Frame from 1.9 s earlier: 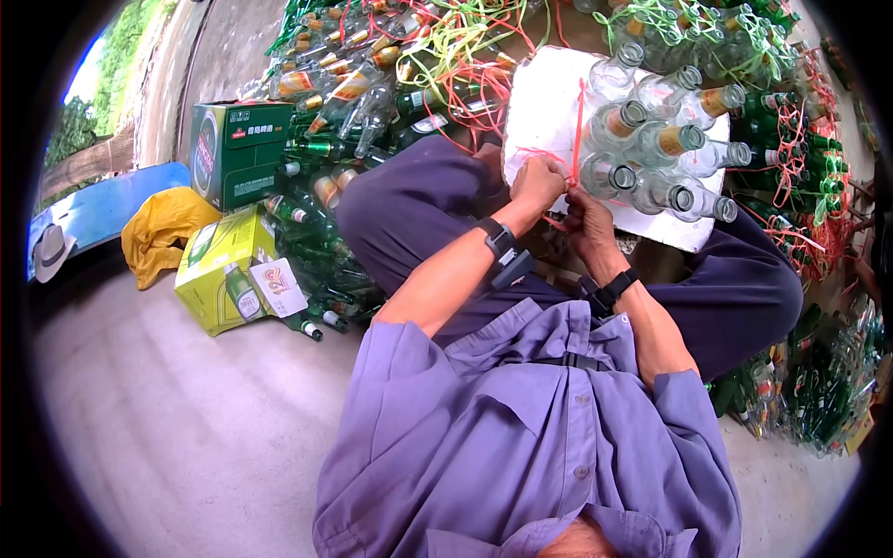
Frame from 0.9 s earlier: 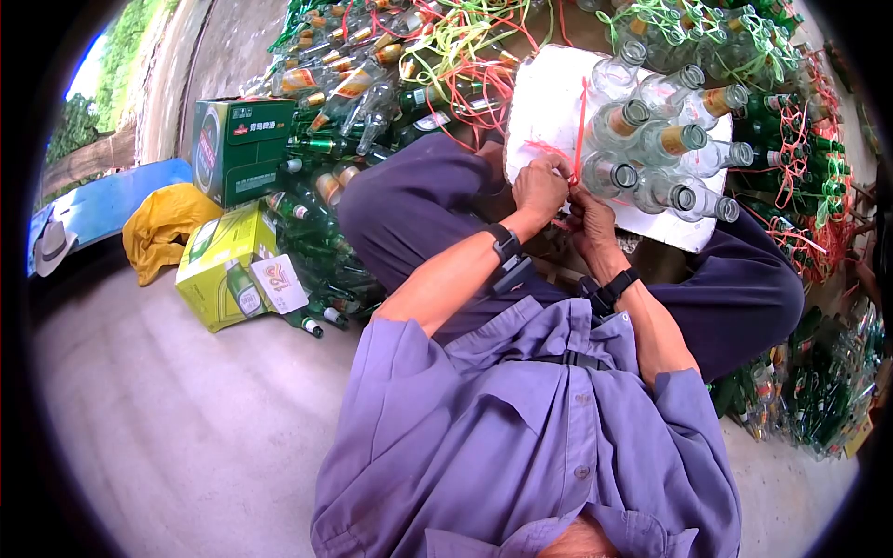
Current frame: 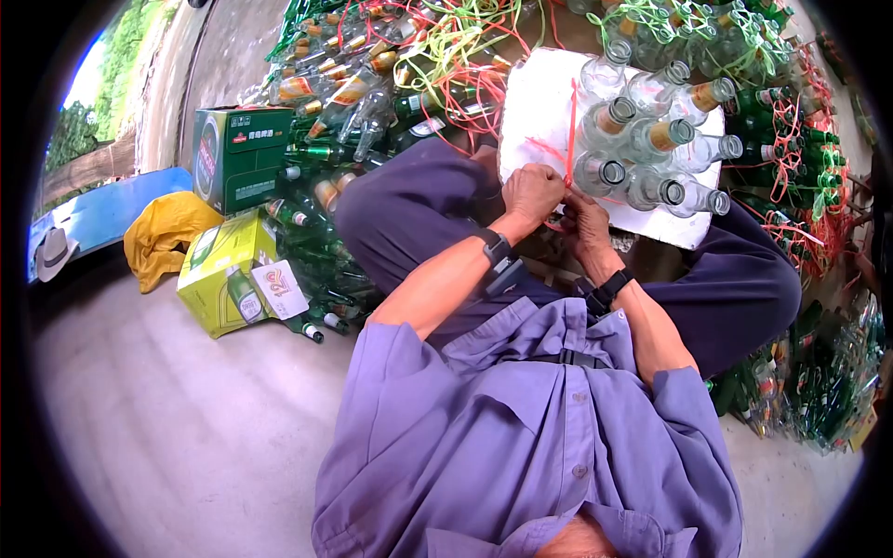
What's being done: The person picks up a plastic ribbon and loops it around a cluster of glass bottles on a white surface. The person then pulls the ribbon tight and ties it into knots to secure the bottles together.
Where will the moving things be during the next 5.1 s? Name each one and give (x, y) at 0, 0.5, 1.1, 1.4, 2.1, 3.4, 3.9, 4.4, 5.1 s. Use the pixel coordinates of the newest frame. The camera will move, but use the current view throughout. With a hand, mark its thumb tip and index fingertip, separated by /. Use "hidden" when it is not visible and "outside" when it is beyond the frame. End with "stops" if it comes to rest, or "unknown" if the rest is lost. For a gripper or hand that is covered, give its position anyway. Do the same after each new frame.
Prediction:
left hand: (558, 177)/(555, 179) (561, 177)/(561, 177) (560, 168)/(561, 171) (560, 160)/(564, 164) (563, 157)/(564, 162) (546, 171)/(550, 160) (565, 191)/(568, 196) (556, 186)/(560, 171) (517, 161)/(510, 154)
right hand: (567, 187)/(566, 188) (565, 187)/(560, 179) (566, 185)/(559, 192) (570, 188)/(564, 199) (572, 201)/(569, 217) stops

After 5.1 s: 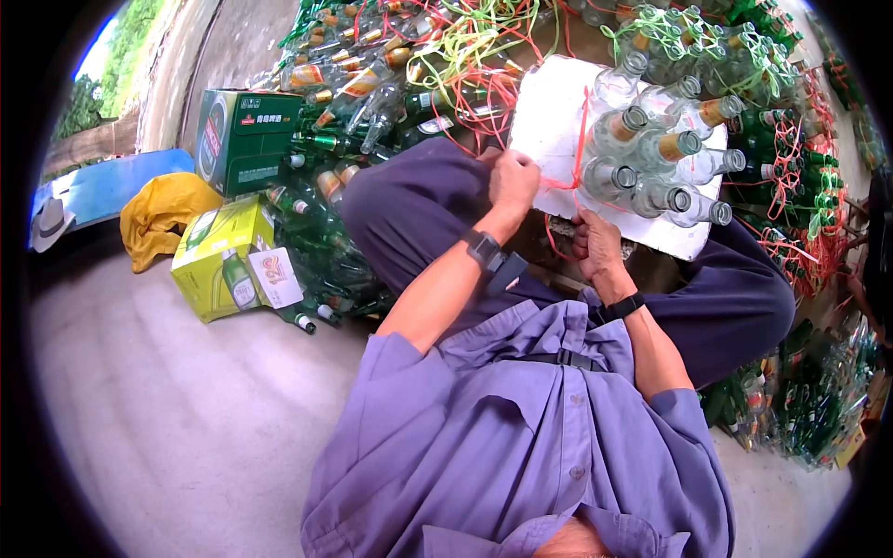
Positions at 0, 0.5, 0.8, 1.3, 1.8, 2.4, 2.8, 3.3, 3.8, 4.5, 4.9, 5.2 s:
red plastic ribbon: (575, 184) (575, 185) (575, 187) (577, 184) (576, 186) (580, 221) (591, 196) (599, 194) (612, 197) (627, 217) (648, 222) (661, 223)
left hand: (525, 162)/(518, 155) (574, 187)/(580, 194) (575, 186)/(581, 189) (576, 185)/(580, 189) (569, 187)/(572, 193) (572, 213)/(572, 211) (560, 157)/(562, 165) (581, 172)/(606, 162) (615, 182)/(640, 169) (633, 188)/(640, 172) (637, 189)/(627, 162) (635, 254)/(622, 221)
right hand: (583, 203)/(579, 217) (580, 205)/(575, 218) (575, 209)/(573, 222) (573, 212)/(570, 227) (579, 217)/(571, 228) (597, 250)/(592, 260) (624, 248)/(615, 254) (612, 212)/(594, 230) (619, 208)/(600, 221) (633, 224)/(625, 233) (698, 256)/(691, 268) (720, 256)/(716, 266)

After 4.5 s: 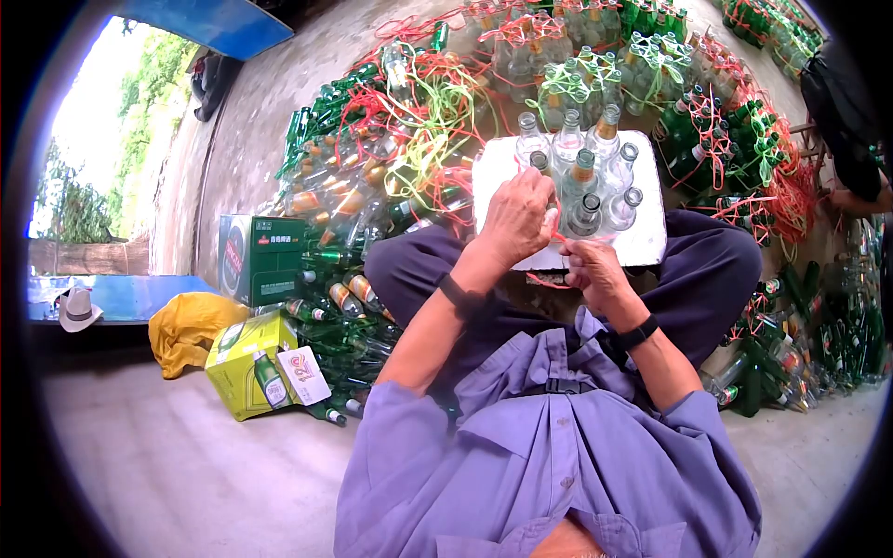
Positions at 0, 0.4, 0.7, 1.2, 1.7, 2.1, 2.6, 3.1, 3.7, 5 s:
red plastic ribbon: (558, 234) (573, 230) (582, 225) (585, 221) (578, 223) (577, 219) (643, 144) (622, 142) (554, 230) (558, 219)
left hand: (550, 209)/(548, 195) (555, 210)/(539, 193) (568, 255)/(547, 235) (558, 304)/(553, 295) (417, 226)/(416, 227) (420, 182)/(413, 185) (555, 76)/(548, 85) (487, 112)/(487, 125) (495, 224)/(493, 240) (531, 222)/(541, 184)
right hand: (570, 240)/(567, 250) (628, 239)/(625, 250) (644, 228)/(640, 235) (648, 221)/(640, 221) (649, 223)/(640, 218) (674, 227)/(662, 221) (706, 194)/(691, 173) (647, 201)/(647, 190) (591, 243)/(582, 244) (547, 235)/(551, 216)

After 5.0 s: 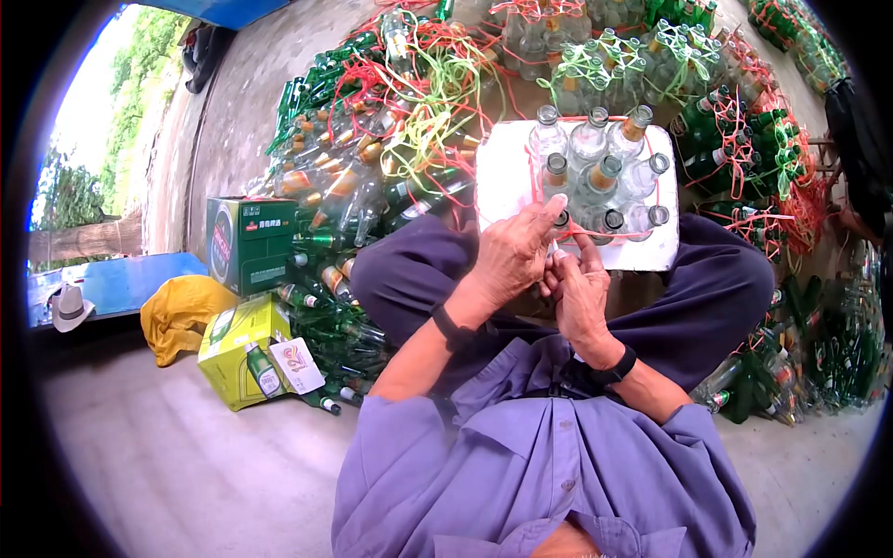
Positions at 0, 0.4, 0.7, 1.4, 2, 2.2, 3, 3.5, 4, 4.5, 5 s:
left hand: (545, 234)/(561, 194) (557, 239)/(560, 193) (559, 233)/(558, 190) (557, 230)/(565, 202) (558, 227)/(563, 201) (561, 228)/(569, 203) stops
right hand: (561, 250)/(566, 225) (555, 259)/(570, 222) (556, 260)/(569, 221) (592, 236)/(577, 236) (556, 283)/(548, 290) (544, 282)/(542, 287) (565, 280)/(561, 293) (574, 276)/(569, 292) (674, 217)/(664, 223) (667, 195)/(661, 199) (667, 209)/(662, 202)

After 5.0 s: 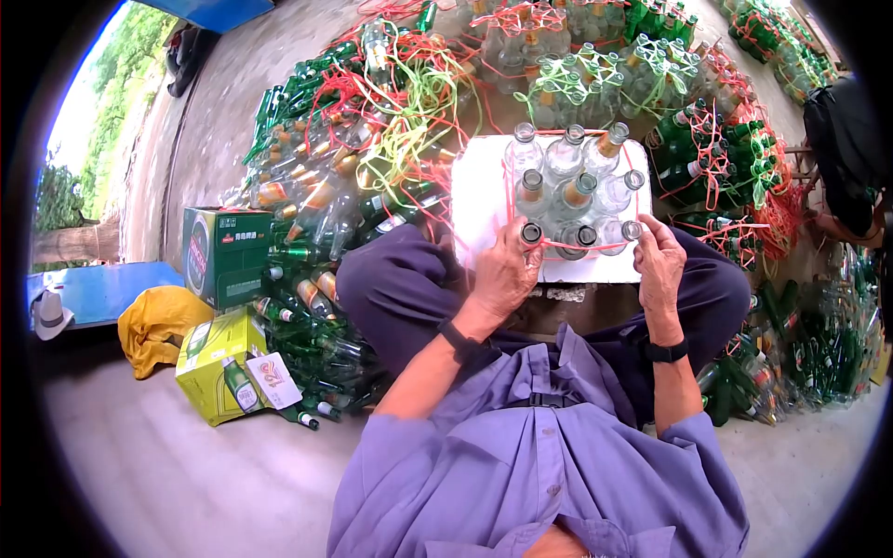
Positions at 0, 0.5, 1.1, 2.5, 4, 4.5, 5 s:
red plastic ribbon: (555, 246) (512, 207) (505, 250) (509, 251) (553, 249) stops
left hand: (542, 244)/(523, 217) (539, 245)/(519, 214) (511, 241)/(499, 227) (490, 183)/(496, 197) (545, 235)/(519, 188) (542, 235)/(516, 181) (542, 237)/(516, 179)
right hand: (642, 224)/(637, 216) (548, 243)/(542, 210) (523, 245)/(514, 213) (522, 238)/(518, 207) (611, 172)/(620, 153) (564, 145)/(576, 129) (559, 147)/(582, 132)

